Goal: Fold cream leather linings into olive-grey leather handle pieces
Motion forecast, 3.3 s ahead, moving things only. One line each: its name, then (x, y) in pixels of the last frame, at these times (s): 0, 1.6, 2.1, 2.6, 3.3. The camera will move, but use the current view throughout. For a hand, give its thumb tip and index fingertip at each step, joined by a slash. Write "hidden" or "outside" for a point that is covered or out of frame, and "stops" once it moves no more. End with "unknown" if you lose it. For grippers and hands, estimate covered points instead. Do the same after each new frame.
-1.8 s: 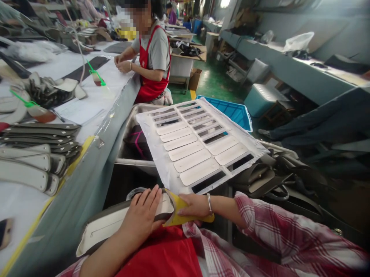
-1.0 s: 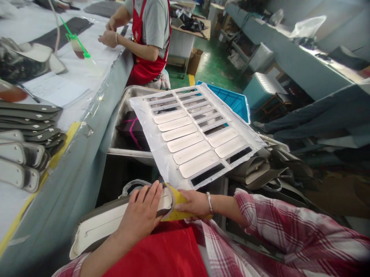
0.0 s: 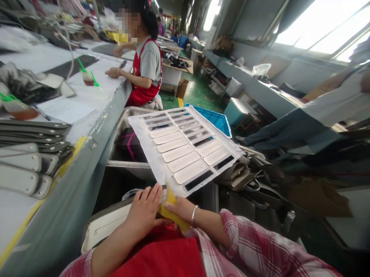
yellow forked flat tool: (172, 209) hidden (174, 162) (165, 173) hidden
olive-grey leather bag with cream base: (121, 221) (126, 215) (130, 216) (129, 217) (126, 222)
left hand: (165, 216)/(162, 189) (165, 211)/(164, 186) (166, 211)/(162, 186) (131, 222)/(125, 197) (80, 235)/(90, 215)

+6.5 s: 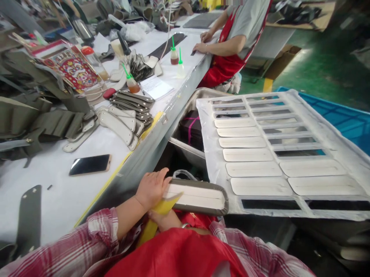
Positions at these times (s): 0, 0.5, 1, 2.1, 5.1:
yellow forked flat tool: hidden hidden (163, 206) (148, 165) hidden
olive-grey leather bag with cream base: (190, 196) (185, 201) (185, 201) (185, 199) (182, 180)
left hand: (169, 179)/(168, 172) (135, 173)/(150, 170) (135, 200)/(145, 187) (137, 199)/(142, 188) unknown

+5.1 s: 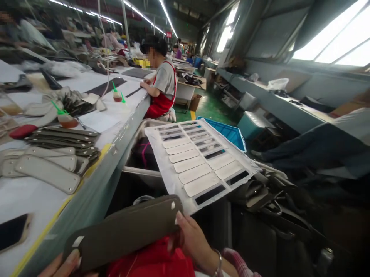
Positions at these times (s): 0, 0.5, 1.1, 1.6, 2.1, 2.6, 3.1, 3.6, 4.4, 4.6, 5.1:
olive-grey oblong leather panel with metal tabs: (124, 232) (137, 220) (144, 212) (142, 213) (143, 218) (140, 217) (140, 216) (141, 216) (143, 215) (142, 215) (140, 215)
right hand: (175, 212)/(165, 221) (180, 202)/(183, 211) (174, 199)/(180, 207) (172, 199)/(179, 207) (177, 201)/(182, 206) (180, 202)/(185, 207) (180, 202)/(185, 206) (180, 202)/(185, 206) (172, 202)/(177, 200) stops

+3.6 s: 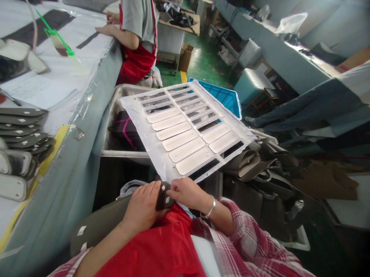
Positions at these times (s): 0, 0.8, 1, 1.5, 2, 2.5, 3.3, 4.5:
olive-grey oblong leather panel with metal tabs: (119, 218) (122, 216) (122, 216) (119, 215) (110, 223) (112, 222) (108, 224) (112, 219)
left hand: (165, 204)/(162, 184) (53, 247)/(58, 259) (57, 243)/(57, 258) (62, 240)/(53, 255) (63, 241)/(52, 254) (67, 240)/(56, 252) (104, 252)/(86, 213) (106, 222)/(99, 210)
right hand: (169, 192)/(175, 195) (159, 193)/(166, 189) (158, 193)/(165, 189) (157, 192)/(165, 187) (72, 272)/(62, 226) (81, 267)/(77, 223) (124, 243)/(112, 200) (116, 226)/(121, 199)

